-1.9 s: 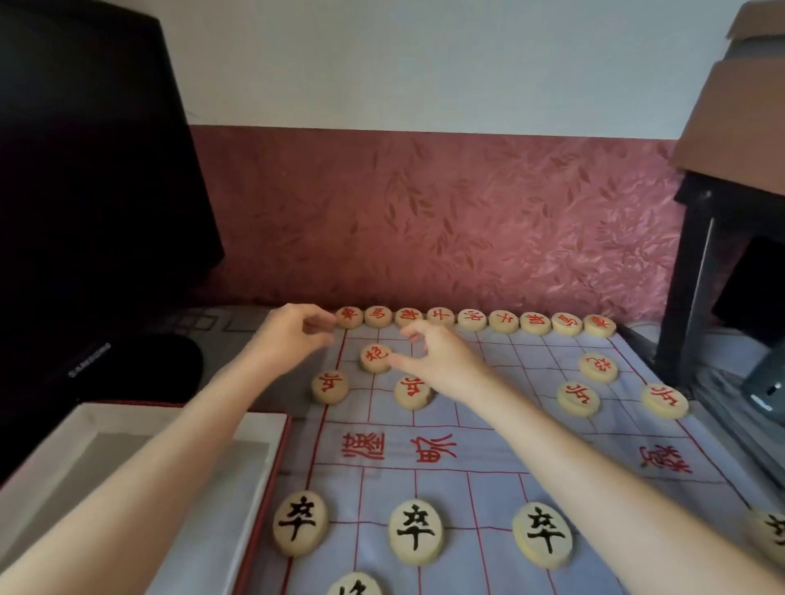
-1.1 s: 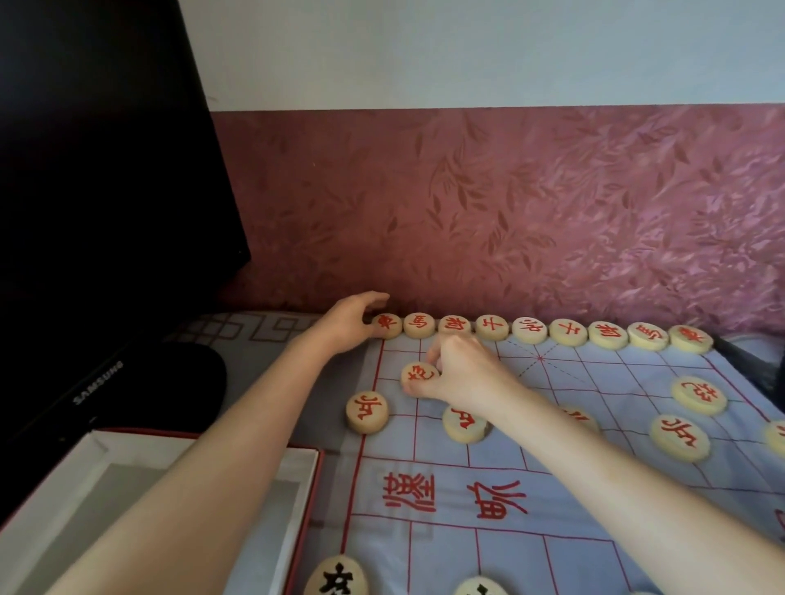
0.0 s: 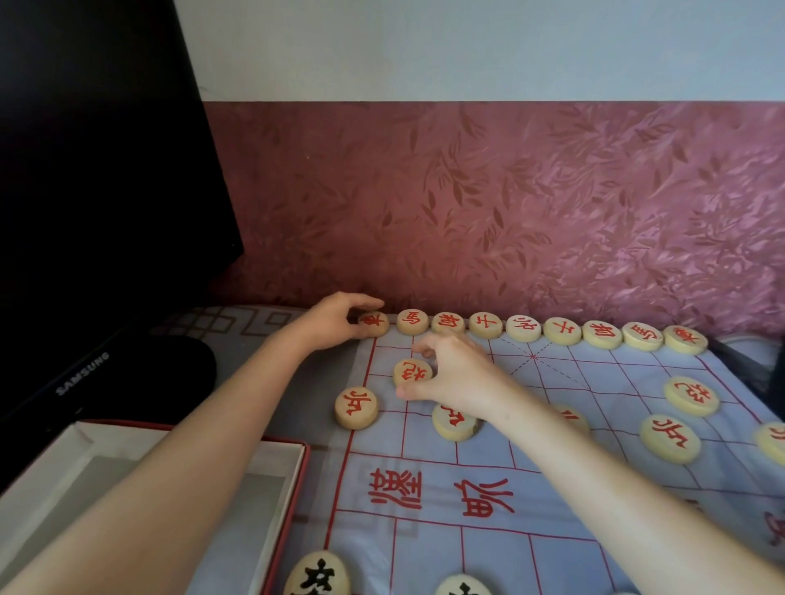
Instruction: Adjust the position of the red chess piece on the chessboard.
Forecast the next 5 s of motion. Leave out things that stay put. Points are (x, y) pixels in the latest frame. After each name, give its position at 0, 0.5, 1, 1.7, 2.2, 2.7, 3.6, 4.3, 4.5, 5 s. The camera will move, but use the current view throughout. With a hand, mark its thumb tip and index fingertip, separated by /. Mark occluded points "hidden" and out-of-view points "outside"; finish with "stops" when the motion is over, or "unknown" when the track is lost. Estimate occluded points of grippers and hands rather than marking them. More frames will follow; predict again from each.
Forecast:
left hand: (371, 332)/(382, 302) (382, 328)/(374, 303) (385, 329)/(370, 308) (389, 328)/(368, 307) (389, 328)/(369, 307) (395, 310)/(374, 281) (428, 321)/(405, 302) (439, 321)/(417, 296) (439, 325)/(415, 302) (428, 335)/(430, 298)
right hand: (391, 387)/(411, 338) (394, 389)/(405, 351) (393, 392)/(401, 351) (394, 390)/(400, 350) (398, 386)/(400, 347) (433, 331)/(432, 314) (429, 329)/(439, 310) (437, 327)/(444, 306) stops

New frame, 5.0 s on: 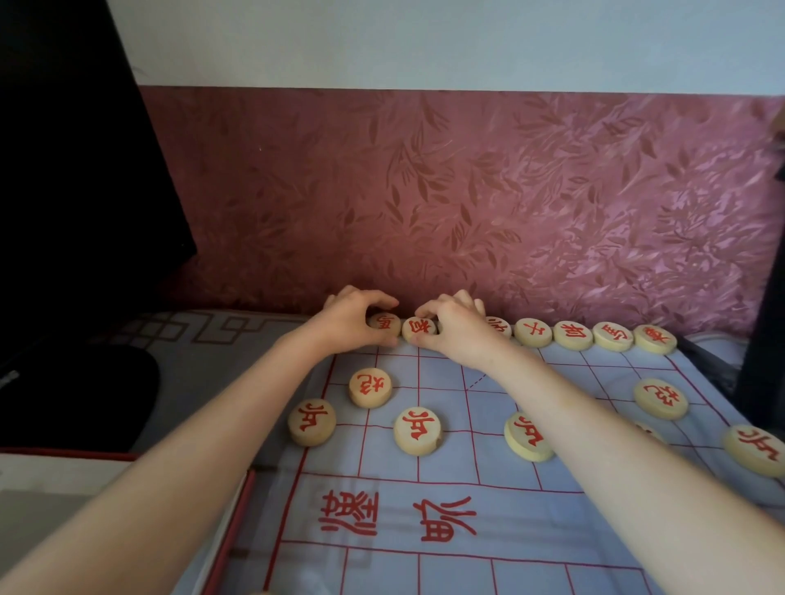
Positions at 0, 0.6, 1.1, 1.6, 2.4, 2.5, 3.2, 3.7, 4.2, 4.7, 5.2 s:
left hand: (395, 339)/(398, 300) (397, 332)/(389, 305) (396, 332)/(390, 305) (405, 328)/(399, 297) (463, 333)/(466, 307) (465, 331)/(467, 304) (482, 327)/(454, 300) (463, 326)/(475, 292) (478, 330)/(467, 306) stops
right hand: (405, 329)/(413, 306) (401, 333)/(416, 311) (402, 333)/(415, 309) (438, 315)/(445, 290) (493, 335)/(483, 308) (487, 334)/(482, 309) (481, 335)/(487, 308) (478, 336)/(491, 310) (484, 336)/(488, 311) stops

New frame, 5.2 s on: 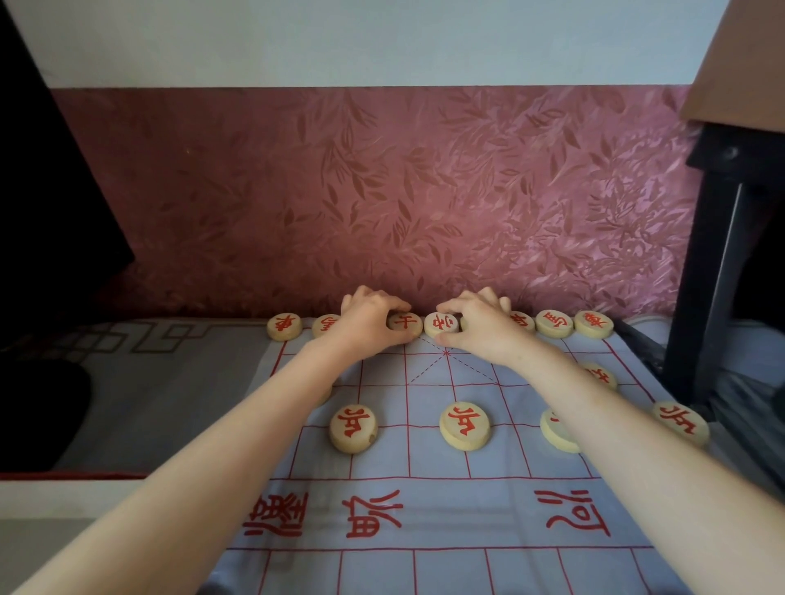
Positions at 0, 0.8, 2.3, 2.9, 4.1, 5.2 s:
red advisor chess piece: (521, 323) (481, 324) (483, 325) (482, 326) (474, 323) (474, 323)
left hand: (419, 329)/(412, 300) (487, 326)/(481, 295) (495, 330)/(481, 306) (499, 333)/(475, 307) (560, 322)/(565, 298) (574, 332)/(560, 305)
right hand: (431, 331)/(433, 304) (510, 327)/(510, 298) (502, 327)/(506, 306) (502, 331)/(505, 306) (617, 334)/(583, 300) (606, 318)/(603, 311)

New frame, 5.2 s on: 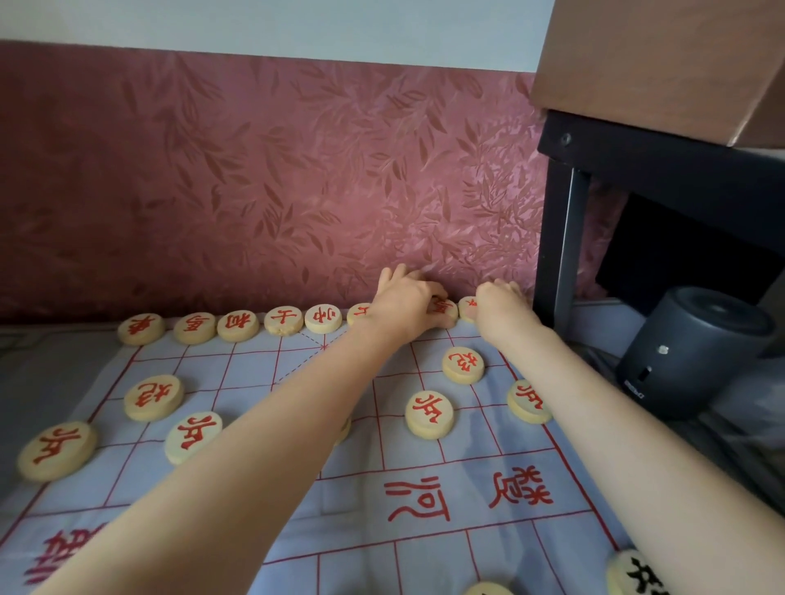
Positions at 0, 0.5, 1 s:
right hand: (484, 303)/(485, 296) (488, 313)/(472, 282) (479, 314)/(480, 296)

